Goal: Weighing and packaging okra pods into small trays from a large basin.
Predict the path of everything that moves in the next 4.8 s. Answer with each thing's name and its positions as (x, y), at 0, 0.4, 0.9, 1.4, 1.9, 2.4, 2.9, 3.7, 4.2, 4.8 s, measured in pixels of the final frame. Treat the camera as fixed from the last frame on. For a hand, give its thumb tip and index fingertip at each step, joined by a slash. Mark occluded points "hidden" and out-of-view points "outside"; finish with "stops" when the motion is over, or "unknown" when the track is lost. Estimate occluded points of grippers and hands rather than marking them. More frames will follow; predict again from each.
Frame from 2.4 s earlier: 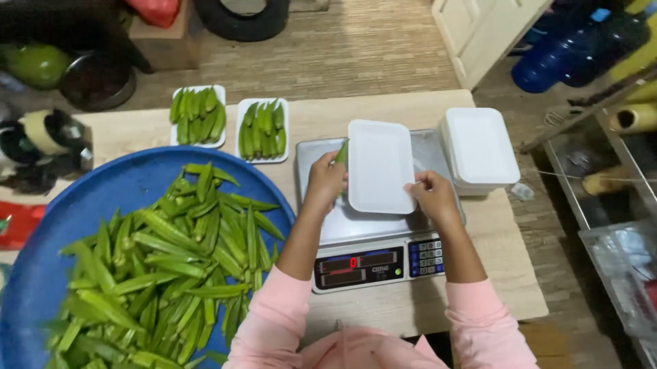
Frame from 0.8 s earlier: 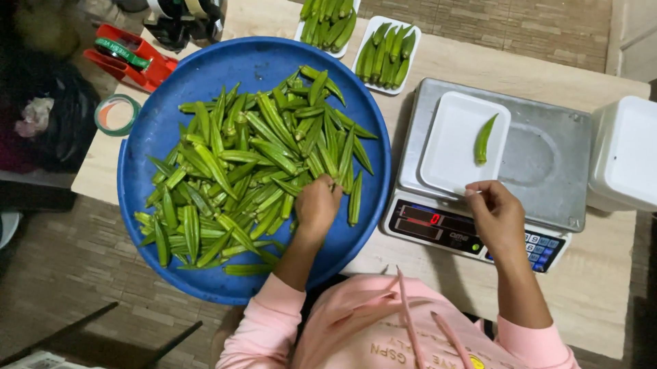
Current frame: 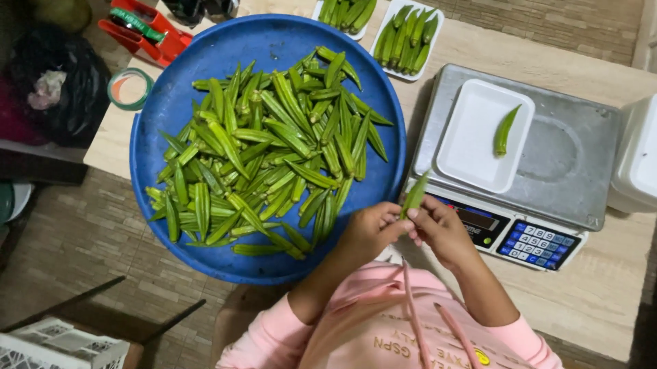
slender okra pod: (415, 195) (413, 199) (407, 195) (502, 163) (515, 163) (505, 152) (506, 147) (503, 152) (505, 153) (502, 147)
short dark okra pod: hidden hidden (329, 187) (468, 142) (494, 140) (489, 140) (489, 138) (491, 133) (486, 135) (480, 138)
left hand: (410, 225)/(404, 212) (337, 220)/(312, 200) (336, 195)/(329, 190) (476, 135)/(473, 126) (498, 129)/(491, 127) (496, 128)/(487, 122) (495, 127)/(488, 119) (498, 120)/(489, 115) (518, 118)/(503, 104) (501, 112)/(490, 109)
right hand: (409, 210)/(402, 202) (405, 216)/(401, 204) (405, 220)/(404, 204) (493, 185)/(513, 178) (506, 183)/(524, 177) (497, 170)/(516, 155) (495, 166)/(518, 148) (494, 179)/(518, 154) (492, 176)/(520, 150) (495, 172)/(520, 148)

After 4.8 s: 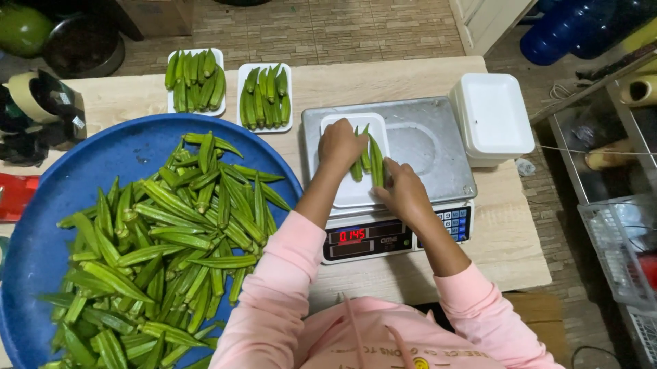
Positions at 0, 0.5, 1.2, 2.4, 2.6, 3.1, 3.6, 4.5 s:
short dark okra pod: (356, 162) (356, 152) (357, 145) stops
long dark okra pod: hidden hidden hidden (369, 198) (394, 180) (400, 176) (399, 160) (352, 140)
plump okra pod: hidden hidden hidden (317, 203) (347, 188) (370, 177) (371, 164) (370, 174)
left hand: (359, 138)/(351, 137) (353, 131)/(350, 127) (261, 285)/(243, 284) (325, 218)/(321, 197) (334, 195)/(351, 178) (360, 174)/(382, 171) (375, 176)/(365, 158) (369, 168)/(357, 160)
right hand: (377, 189)/(387, 160) (375, 188)/(386, 160) (334, 234)/(334, 224) (367, 226)/(370, 210) (387, 210)/(391, 196) (393, 204)/(395, 195) (392, 189)/(392, 180) (361, 195)/(376, 171)

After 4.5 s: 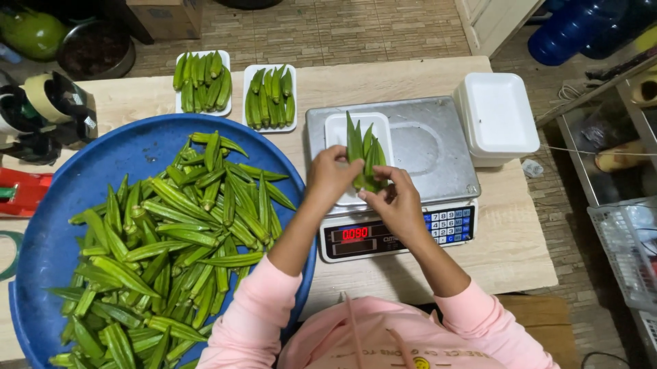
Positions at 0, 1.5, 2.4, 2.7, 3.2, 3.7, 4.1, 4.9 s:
long dark okra pod: (352, 140) (345, 153) stops
straight okra pod: hidden hidden (339, 215) (349, 218) (351, 216) (355, 215) (358, 217) (359, 164)
small okra pod: hidden hidden hidden hidden (232, 127) (321, 126) (335, 129) (337, 137)
left hand: (368, 168)/(357, 160) (282, 197)/(270, 181) (265, 188)/(267, 176) (251, 163)/(256, 165) (241, 132)/(234, 123) (323, 135)/(320, 130) (339, 134)/(331, 126) (342, 139)/(333, 136)
right hand: (361, 195)/(375, 171) (377, 200)/(378, 193) (343, 218)/(340, 209) (353, 221)/(348, 211) (355, 219)/(351, 207) (358, 219)/(354, 208) (360, 221)/(356, 209) (358, 182)/(366, 161)

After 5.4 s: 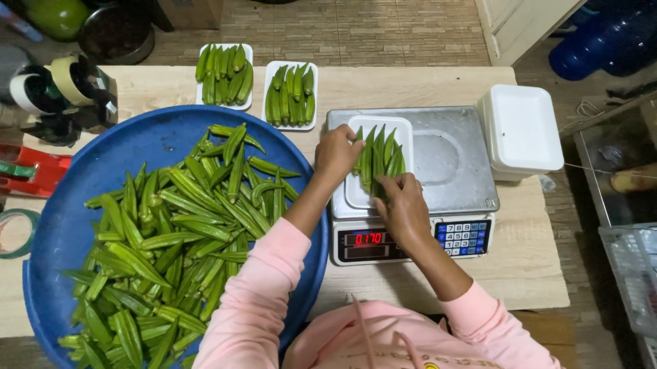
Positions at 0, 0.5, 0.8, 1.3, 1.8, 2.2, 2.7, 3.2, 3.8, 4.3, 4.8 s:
small bent okra pod: hidden hidden hidden (347, 176) (363, 177) (360, 181) stops
tapered okra pod: hidden hidden hidden hidden hidden hidden hidden (344, 211) (371, 211) (413, 143) (411, 148)
bright green okra pod: hidden hidden hidden hidden hidden hidden hidden hidden hidden (275, 120) (341, 126)
left hand: (363, 144)/(354, 140) (340, 174)/(336, 167) (266, 196)/(258, 184) (356, 182)/(344, 166) (365, 184)/(355, 177) (347, 183)/(335, 174) (241, 196)/(228, 187) (337, 233)/(334, 218) (242, 128)/(240, 127) (285, 125)/(274, 126) (350, 129)/(339, 122)
right hand: (376, 202)/(379, 182) (381, 214)/(384, 200) (362, 231)/(358, 220) (365, 233)/(362, 225) (368, 233)/(366, 224) (371, 231)/(367, 223) (355, 237)/(350, 231) (346, 214)/(343, 204) (368, 221)/(358, 206) (404, 159)/(413, 147) (419, 144)/(415, 147)

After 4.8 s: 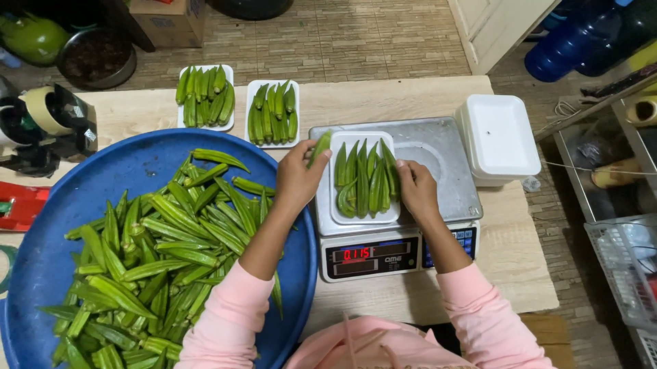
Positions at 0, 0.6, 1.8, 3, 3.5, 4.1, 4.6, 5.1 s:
bright green okra pod: (320, 149) (386, 157) (375, 173) (368, 165) (368, 165) (368, 165) (368, 165) hidden
long light green okra pod: hidden hidden hidden hidden (358, 182) (392, 173) (400, 160) (369, 167)
green okra pod: hidden hidden hidden (220, 133) (332, 220) (347, 168) (347, 168) hidden
left hand: (329, 152)/(319, 144) (367, 172)/(389, 162) (375, 166)/(367, 158) (224, 154)/(211, 136) (355, 201)/(354, 169) (341, 176)/(355, 172) (336, 163)/(349, 155) (374, 165)/(364, 151)
right hand: (399, 161)/(395, 163) (396, 167)/(394, 155) (397, 182)/(397, 167) (415, 184)/(417, 166) (367, 194)/(359, 182) (398, 182)/(396, 174) (398, 175)/(408, 170) (388, 178)/(395, 164)

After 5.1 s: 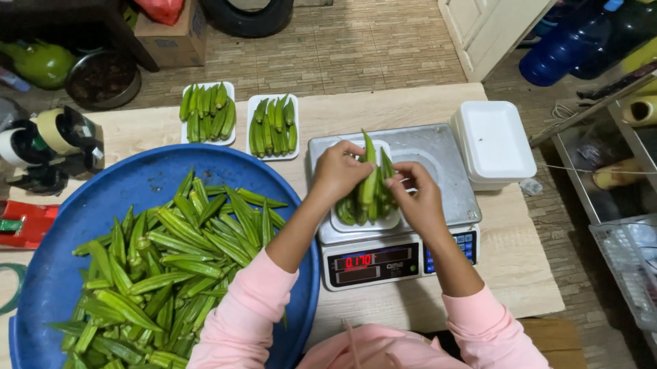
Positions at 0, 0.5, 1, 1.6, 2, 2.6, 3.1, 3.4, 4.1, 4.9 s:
pointed okra pod: hidden hidden hidden hidden hidden (277, 294) (290, 282) (312, 296) (379, 192) (418, 183)
left hand: (373, 169)/(363, 156) (361, 162)/(354, 159) (358, 169)/(347, 156) (356, 165)/(350, 159) (348, 167)/(344, 160) (234, 267)/(230, 268) (300, 299)/(289, 313) (304, 289)/(303, 307) (289, 223)/(293, 217) (390, 178)/(388, 178)
right hand: (387, 181)/(393, 167) (391, 196)/(398, 179) (391, 191)/(393, 179) (396, 186)/(398, 180) (399, 190)/(404, 181) (385, 231)/(393, 235) (346, 269)/(339, 256) (322, 294)/(311, 279) (382, 221)/(388, 209) (414, 205)/(425, 198)

